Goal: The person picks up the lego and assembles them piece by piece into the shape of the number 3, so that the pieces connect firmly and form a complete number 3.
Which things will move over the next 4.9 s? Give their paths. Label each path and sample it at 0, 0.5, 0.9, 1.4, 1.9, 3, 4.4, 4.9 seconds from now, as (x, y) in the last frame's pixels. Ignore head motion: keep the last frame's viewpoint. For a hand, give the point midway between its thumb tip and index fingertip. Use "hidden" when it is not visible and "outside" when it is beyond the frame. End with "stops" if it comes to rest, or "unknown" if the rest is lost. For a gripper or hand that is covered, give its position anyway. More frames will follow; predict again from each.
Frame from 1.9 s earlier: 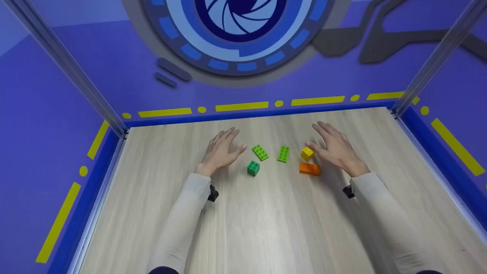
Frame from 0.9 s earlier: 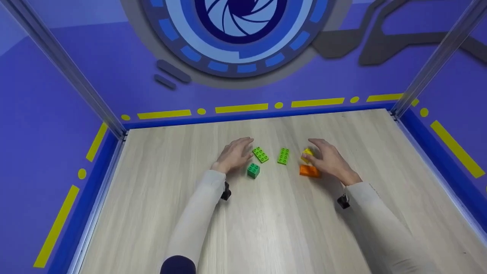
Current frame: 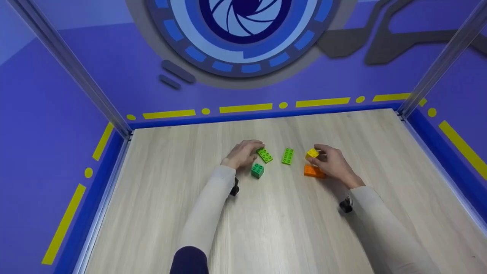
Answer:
lime green flat lego plate: (265, 155) (264, 155) (263, 154) (263, 153) (263, 150) (265, 166) (273, 187) (272, 198)
yellow square lego brick: (312, 155) (312, 155) (312, 155) (312, 154) (312, 153) (311, 154) (304, 158) (300, 163)
left hand: (263, 153) (263, 154) (262, 155) (263, 154) (263, 152) (266, 169) (272, 190) (271, 199)
right hand: (314, 155) (315, 156) (314, 156) (315, 154) (315, 153) (313, 154) (306, 159) (302, 165)

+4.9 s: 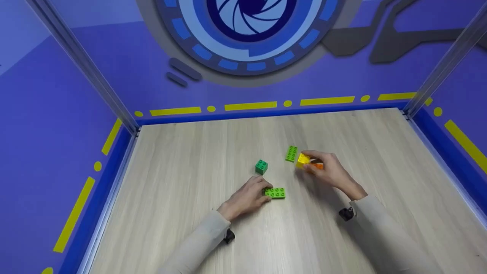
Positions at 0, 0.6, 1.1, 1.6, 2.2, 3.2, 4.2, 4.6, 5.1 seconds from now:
yellow square lego brick: (304, 160) (303, 164) (299, 169) (294, 174) (289, 180) (285, 185) (283, 190) stops
right hand: (305, 162) (305, 166) (301, 170) (296, 175) (291, 182) (288, 186) (285, 190) stops

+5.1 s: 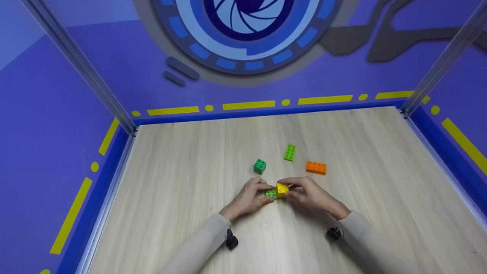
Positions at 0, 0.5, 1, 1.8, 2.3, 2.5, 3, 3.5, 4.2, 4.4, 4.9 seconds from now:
right hand: (284, 191) (285, 191) (284, 191) (285, 191) (285, 191) (284, 191) (295, 182) (303, 174) (311, 169) stops

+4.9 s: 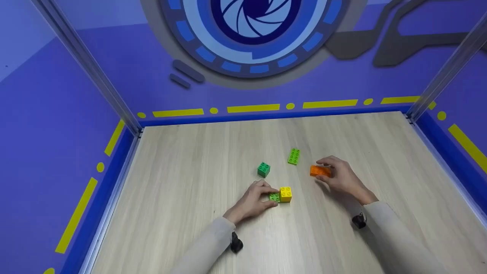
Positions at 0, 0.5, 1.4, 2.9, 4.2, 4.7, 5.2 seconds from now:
orange rectangular lego brick: (320, 171) (321, 172) (320, 170) (309, 172) (298, 176) (294, 179) (291, 179)
right hand: (319, 173) (320, 173) (319, 173) (308, 175) (295, 180) (293, 182) (290, 183)

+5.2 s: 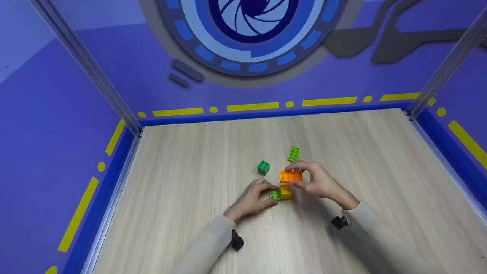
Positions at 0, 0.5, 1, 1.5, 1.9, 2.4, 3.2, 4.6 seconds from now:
orange rectangular lego brick: (291, 177) (287, 179) (285, 181) (283, 183) (281, 184) stops
right hand: (290, 181) (287, 183) (284, 184) (281, 187) stops

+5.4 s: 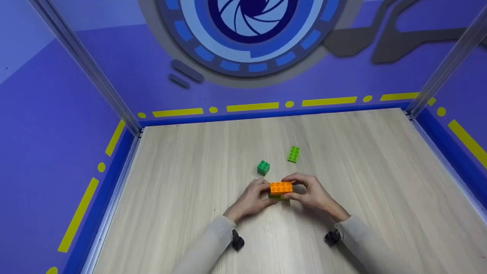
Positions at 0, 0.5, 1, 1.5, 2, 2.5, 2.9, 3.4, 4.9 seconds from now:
left hand: (280, 198) (279, 198) (280, 198) (276, 195) (267, 188) (262, 177) (260, 170) (265, 168) (266, 169)

